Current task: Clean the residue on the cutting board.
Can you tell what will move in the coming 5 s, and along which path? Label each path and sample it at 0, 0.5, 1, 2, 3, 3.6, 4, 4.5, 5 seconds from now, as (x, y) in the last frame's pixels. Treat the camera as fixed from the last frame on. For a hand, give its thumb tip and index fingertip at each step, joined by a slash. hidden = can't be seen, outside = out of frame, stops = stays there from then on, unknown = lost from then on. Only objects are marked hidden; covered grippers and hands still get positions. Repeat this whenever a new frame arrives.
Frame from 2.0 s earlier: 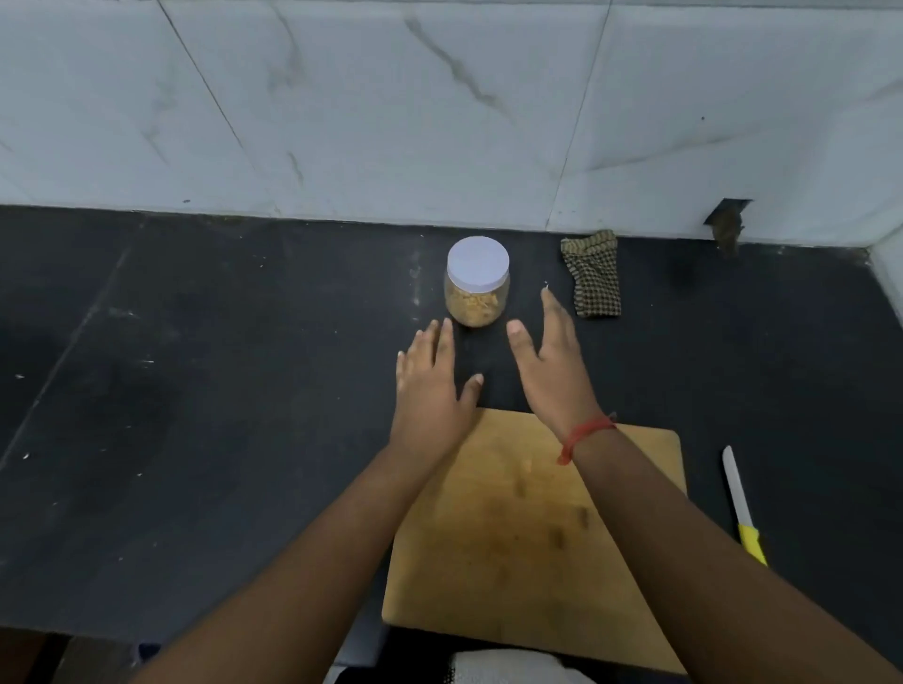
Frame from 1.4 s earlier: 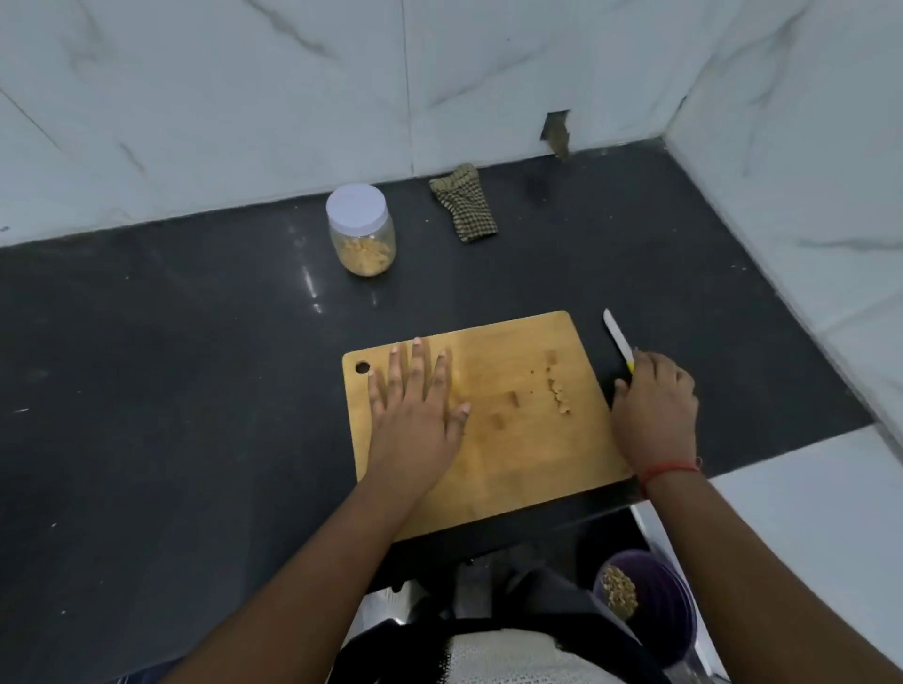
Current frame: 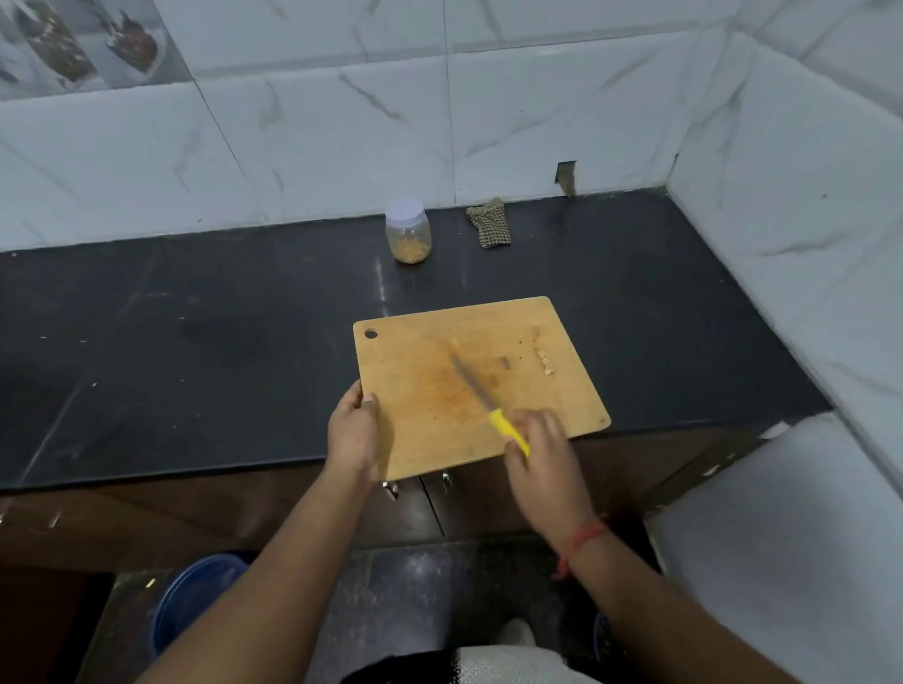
wooden cutting board: (473, 384) (545, 558) (631, 677) (582, 665) (585, 655) (572, 654) (576, 653) (586, 662) (585, 646)
yellow-handled knife: (495, 413) outside outside outside outside outside outside (605, 663) outside
left hand: (368, 396)/(378, 377) (425, 564)/(442, 541) (522, 680)/(530, 653) (532, 656)/(529, 635) (536, 646)/(536, 628) (529, 643)/(523, 622) (536, 644)/(530, 622) (545, 652)/(542, 629) (531, 640)/(544, 618)
right hand: (512, 437)/(507, 416) outside outside outside outside outside outside (595, 663)/(593, 659) outside

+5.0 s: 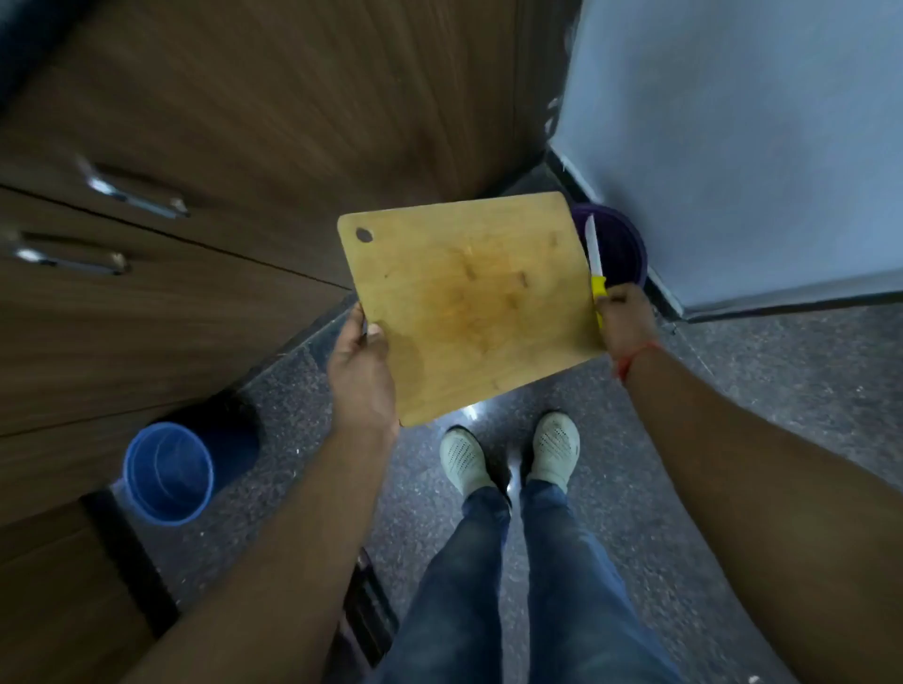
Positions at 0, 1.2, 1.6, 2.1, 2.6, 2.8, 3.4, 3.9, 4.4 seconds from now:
wooden cutting board: (474, 300) outside outside outside stops
yellow-handled knife: (598, 281) outside outside outside outside stops
left hand: (375, 328)/(381, 296) outside outside outside outside outside outside outside outside
right hand: (602, 297)/(601, 294) outside outside outside outside outside outside outside outside

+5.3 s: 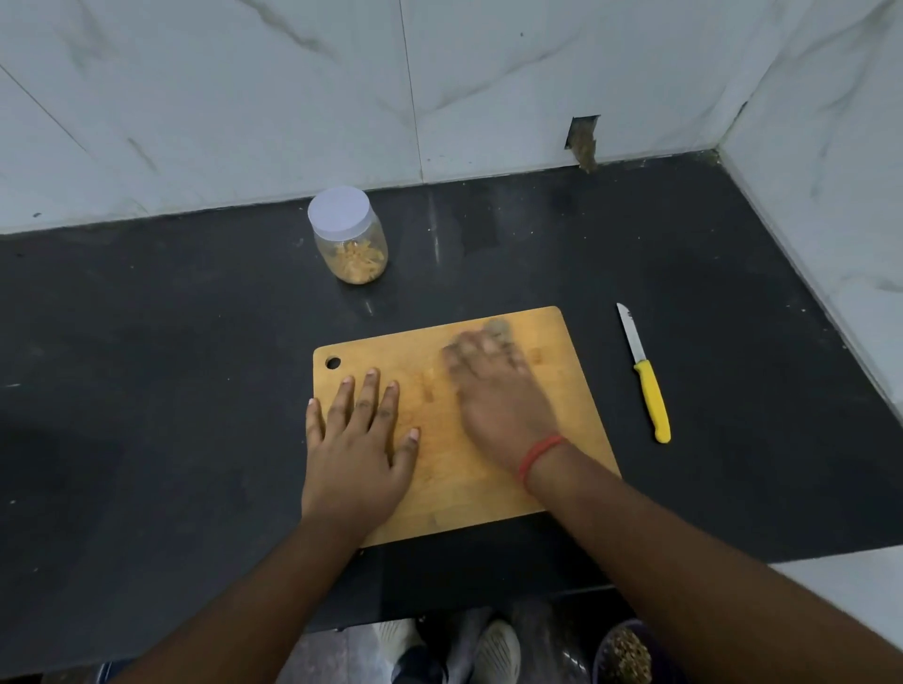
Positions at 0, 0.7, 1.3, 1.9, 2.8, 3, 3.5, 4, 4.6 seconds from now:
checkered cloth: (488, 353) (543, 413) (501, 418) (443, 353) (545, 425) (458, 447) (415, 328) (423, 380) (506, 453)
left hand: (410, 427)/(390, 382) (409, 425)/(387, 378) (411, 427)/(389, 380) (408, 424)/(386, 376) (364, 430)/(351, 385) (339, 447)/(331, 400) stops
right hand: (478, 377)/(455, 337) (513, 446)/(500, 393) (489, 459)/(465, 409) (439, 385)/(408, 349) (519, 459)/(513, 406) (438, 495)/(426, 437) (394, 344)/(395, 308) (407, 400)/(403, 354) (510, 500)/(490, 443)

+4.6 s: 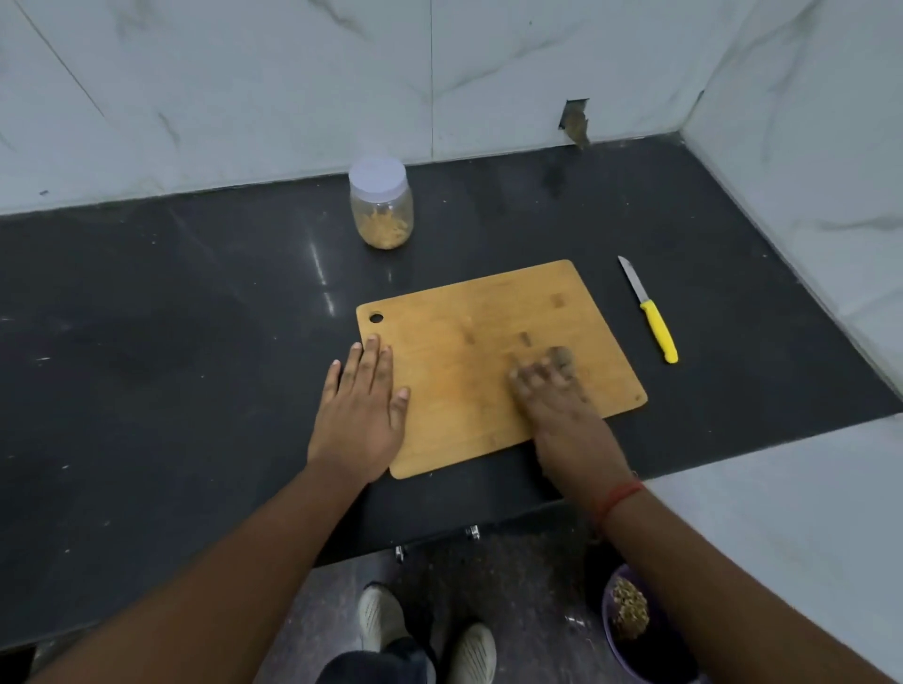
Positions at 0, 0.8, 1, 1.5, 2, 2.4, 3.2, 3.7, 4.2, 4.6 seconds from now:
checkered cloth: (549, 377) (416, 385) (397, 327) (393, 319) (414, 385) (425, 300) (496, 305) (522, 218) (498, 217) (497, 218)
left hand: (400, 387)/(382, 348) (383, 444)/(368, 402) (386, 443)/(368, 399) (384, 443)/(368, 400) (386, 443)/(368, 399) (387, 446)/(377, 397) (386, 362)/(369, 324) (389, 357)/(368, 321) (388, 356)/(368, 321) (386, 359)/(351, 336)
right hand: (556, 416)/(530, 373) (411, 425)/(377, 390) (392, 369)/(360, 320) (374, 348)/(358, 308) (408, 425)/(377, 383) (407, 318)/(390, 279) (498, 321)/(472, 284) (535, 228)/(507, 194) (508, 231)/(507, 203) (583, 310)/(596, 292)

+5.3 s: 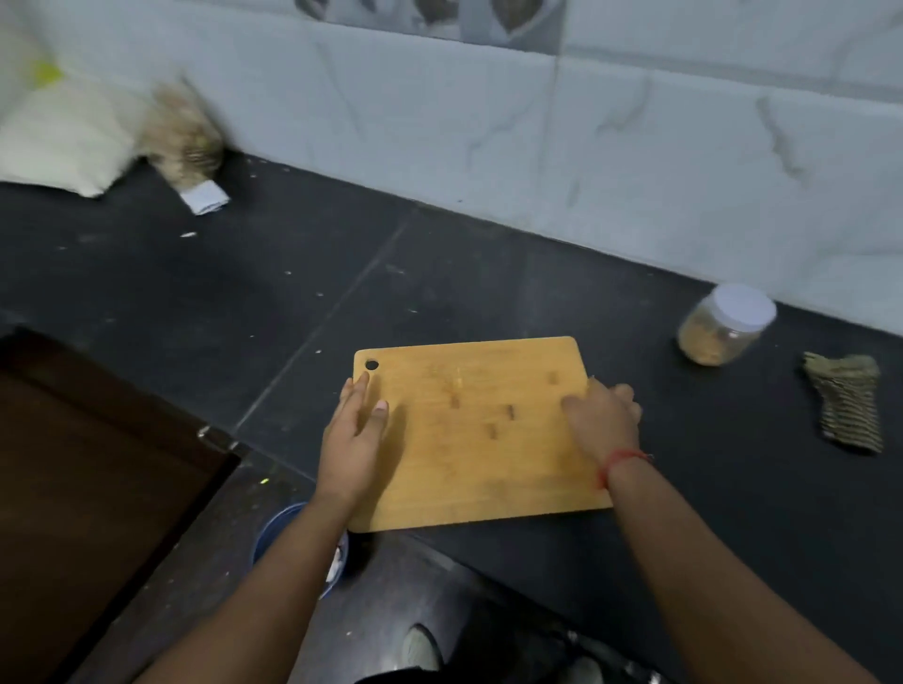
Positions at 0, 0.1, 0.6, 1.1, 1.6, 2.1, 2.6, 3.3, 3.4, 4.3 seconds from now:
wooden cutting board: (477, 430) (425, 420) (387, 421) (361, 407) stops
checkered cloth: (847, 401) (847, 401) (847, 401) (847, 401) (834, 384) (860, 529) (898, 470) (876, 636) outside (802, 523)
left hand: (381, 401)/(365, 370) (329, 401)/(311, 373) (317, 410)/(285, 382) (646, 437)/(636, 384) (775, 475)/(762, 420) (789, 494)/(759, 437) (808, 510)/(786, 454) (800, 553)/(781, 494) (790, 566)/(772, 505) (717, 539)/(701, 478)
right hand: (574, 397)/(583, 390) (513, 377)/(524, 372) (466, 373)/(490, 346) (707, 442)/(734, 418) (834, 421)/(844, 392) (857, 564)/(883, 536) (871, 482)/(883, 445) (871, 680)/(874, 616) outside (790, 545)/(799, 500)

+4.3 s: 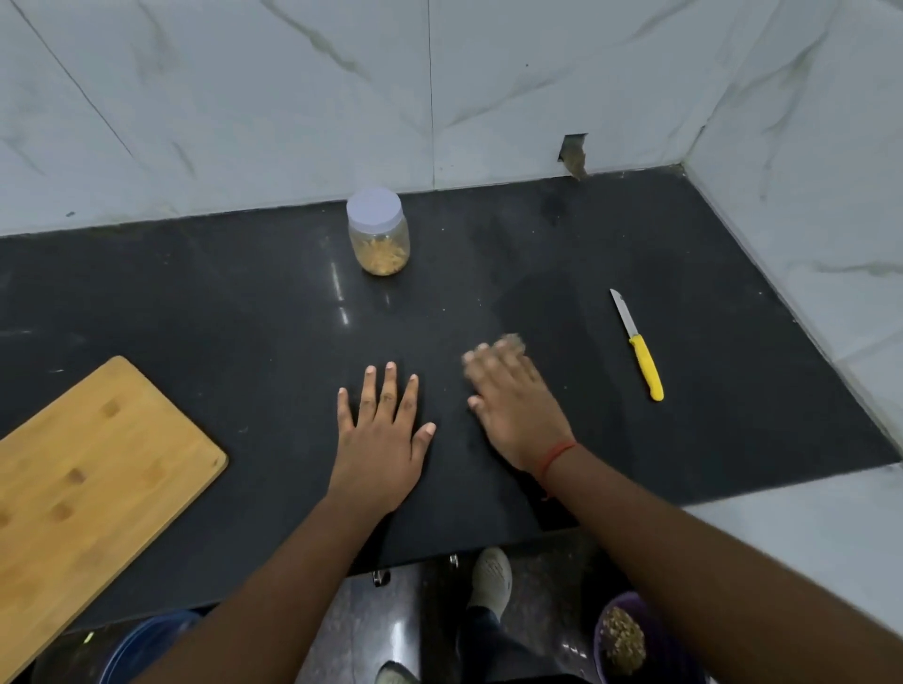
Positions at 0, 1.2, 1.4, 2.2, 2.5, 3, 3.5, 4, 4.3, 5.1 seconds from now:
checkered cloth: (499, 364) (469, 367) (499, 425) (428, 337) (393, 312) (361, 360) (415, 474) (294, 406) (357, 322) (330, 456)
left hand: (426, 421)/(407, 376) (363, 414)/(345, 373) (337, 446)/(325, 397) (324, 412)/(315, 373) (321, 380)/(308, 344) (271, 406)/(265, 363) (195, 492)/(209, 430) (180, 478)/(187, 424) (214, 434)/(208, 387) (221, 439)/(214, 393)
right hand: (485, 389)/(481, 349) (431, 395)/(432, 353) (443, 455)/(453, 410) (382, 362)/(383, 327) (363, 330)/(363, 295) (324, 395)/(319, 354) (331, 513)/(353, 462) (255, 443)/(253, 401) (288, 346)/(295, 312) (289, 523)/(276, 470)

